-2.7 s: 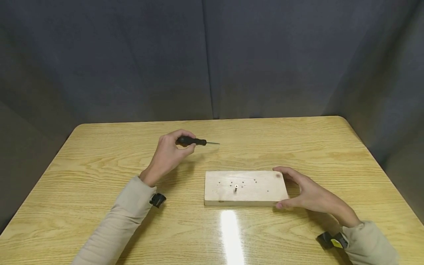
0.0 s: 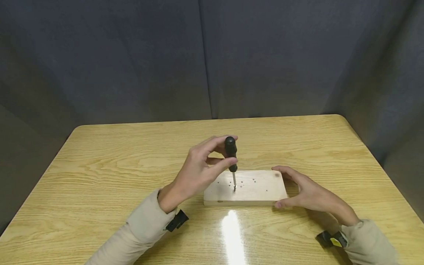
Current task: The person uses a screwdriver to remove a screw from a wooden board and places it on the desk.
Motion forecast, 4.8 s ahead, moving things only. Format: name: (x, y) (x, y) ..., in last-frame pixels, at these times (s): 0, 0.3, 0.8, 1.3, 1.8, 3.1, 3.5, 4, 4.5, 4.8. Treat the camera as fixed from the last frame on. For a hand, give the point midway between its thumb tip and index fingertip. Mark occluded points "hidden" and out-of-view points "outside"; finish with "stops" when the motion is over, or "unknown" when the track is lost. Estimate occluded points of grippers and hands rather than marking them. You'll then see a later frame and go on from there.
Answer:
left hand: (237, 150) (239, 152) (240, 151) (241, 157) (240, 154) (238, 155) (239, 158) (239, 155) (241, 159) (240, 156)

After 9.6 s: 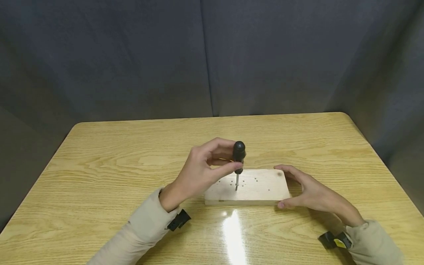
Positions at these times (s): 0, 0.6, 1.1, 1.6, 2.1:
black-handled screwdriver: (239, 163) (237, 161) (231, 153) (221, 146) (216, 145)
left hand: (240, 157) (241, 157) (233, 150) (222, 145) (216, 145)
right hand: (273, 182) (273, 182) (273, 181) (272, 179) (262, 172)

